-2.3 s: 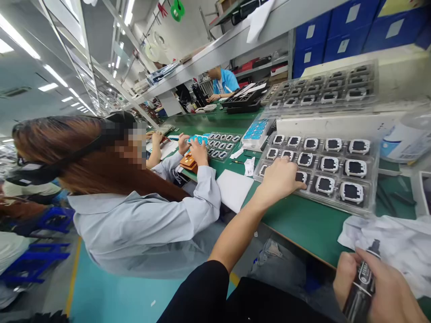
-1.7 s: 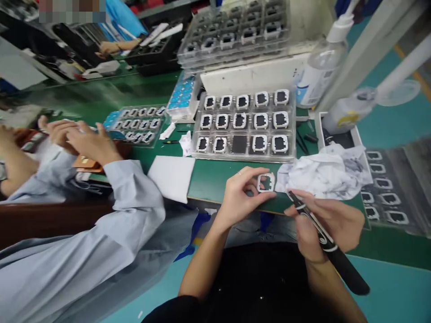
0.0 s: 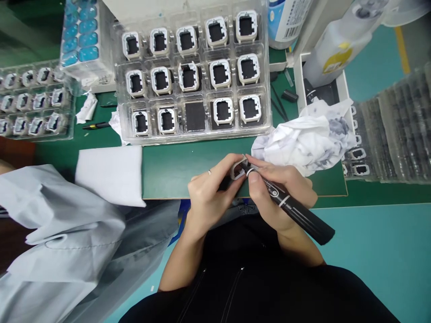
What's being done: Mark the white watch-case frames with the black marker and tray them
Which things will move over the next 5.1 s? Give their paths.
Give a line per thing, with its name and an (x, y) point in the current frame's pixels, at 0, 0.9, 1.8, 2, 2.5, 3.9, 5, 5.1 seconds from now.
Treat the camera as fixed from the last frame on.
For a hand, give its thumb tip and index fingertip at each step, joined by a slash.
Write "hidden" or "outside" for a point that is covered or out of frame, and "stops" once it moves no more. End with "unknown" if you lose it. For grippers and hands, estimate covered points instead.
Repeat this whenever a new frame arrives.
left hand: (242, 173)/(243, 159) (243, 172)/(244, 161) (246, 176)/(243, 161) (254, 182)/(245, 161) (252, 183)/(242, 156) (242, 174)/(247, 160) (251, 184)/(244, 149) (251, 183)/(243, 148)

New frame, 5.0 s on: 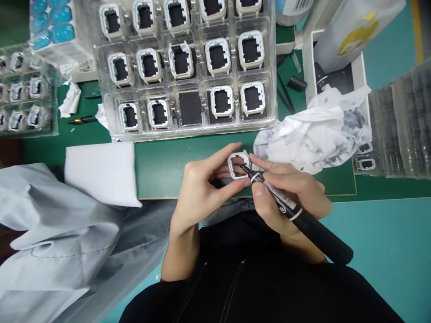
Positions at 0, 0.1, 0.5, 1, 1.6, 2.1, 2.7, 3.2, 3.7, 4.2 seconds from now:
black marker: (298, 214) (298, 214) (293, 211) (298, 215) (296, 219) (300, 219) (318, 223) (317, 230) (316, 228) (314, 217)
white watch-case frame: (239, 165) (239, 165) (240, 166) (238, 166) (240, 165) (238, 166) (184, 101) (185, 104) (187, 106) (188, 109)
white watch-case frame: (222, 101) (222, 101) (222, 101) (222, 101) (222, 101) (222, 101) (222, 101) (222, 101) (221, 98) (248, 169)
left hand: (254, 184)/(246, 145) (253, 182)/(245, 144) (250, 178)/(244, 145) (254, 184)/(243, 143) (246, 176)/(246, 141) (257, 188)/(236, 155) (201, 113)/(179, 83) (225, 116)/(222, 96) (224, 123)/(227, 90) (260, 180)/(254, 152)
right hand: (252, 182)/(255, 180) (252, 181)/(256, 181) (248, 181)/(250, 182) (252, 184)/(258, 187) (253, 187)/(257, 194) (253, 189)/(263, 190) (280, 193)/(298, 189) (274, 192)/(295, 188) (270, 192)/(284, 192) (265, 186)/(278, 186)

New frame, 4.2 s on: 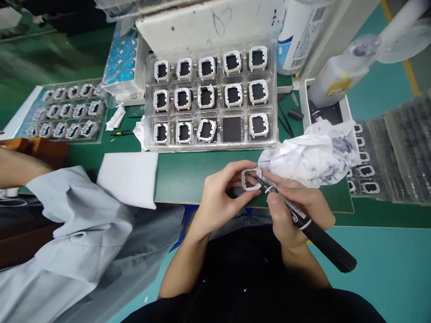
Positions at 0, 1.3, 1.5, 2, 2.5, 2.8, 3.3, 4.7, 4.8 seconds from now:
black marker: (306, 224) (298, 218) (300, 220) (300, 219) (301, 218) (300, 218) (299, 217) (294, 219) (294, 219)
left hand: (262, 192)/(257, 167) (251, 185)/(259, 171) (251, 183)/(261, 172) (251, 184)/(259, 172) (251, 184)/(260, 173) (252, 186)/(260, 172) (262, 197)/(255, 170) (250, 187)/(257, 171) (250, 186)/(257, 170)
right hand: (266, 196)/(276, 196) (261, 188)/(265, 187) (263, 188)/(265, 186) (262, 186)/(265, 186) (264, 186)/(266, 188) (263, 187)/(267, 190) (262, 188)/(269, 191) (258, 188)/(261, 190) (260, 188)/(262, 190)

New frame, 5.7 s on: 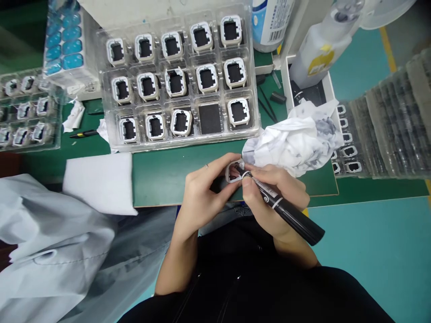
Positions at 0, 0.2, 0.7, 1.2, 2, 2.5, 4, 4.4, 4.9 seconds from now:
black marker: (282, 205) (284, 206) (284, 204) (284, 204) (286, 204) (283, 205) (293, 211) (294, 212) (285, 210)
left hand: (242, 179)/(243, 158) (248, 185)/(241, 156) (243, 182)/(243, 158) (240, 179)/(243, 160) (238, 179)/(245, 161) (243, 180)/(241, 159) (249, 188)/(243, 154) (243, 183)/(243, 155) (237, 183)/(238, 150)
right hand: (244, 179)/(249, 183) (246, 179)/(251, 185) (246, 176)/(249, 182) (245, 177)/(248, 181) (247, 175)/(251, 181) (247, 177)/(250, 183) (248, 187)/(258, 181) (248, 187)/(255, 184) (243, 185)/(247, 184)

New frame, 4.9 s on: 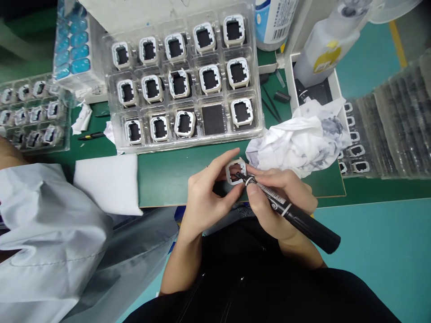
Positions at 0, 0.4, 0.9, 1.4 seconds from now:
black marker: (290, 212) (293, 215) (294, 221) (292, 220)
left hand: (241, 183)/(242, 150) (248, 189)/(244, 157) (250, 188)/(247, 156) (251, 190)/(244, 159)
right hand: (246, 186)/(251, 185) (248, 188)/(253, 186) (251, 192)/(257, 191) (251, 192)/(258, 193)

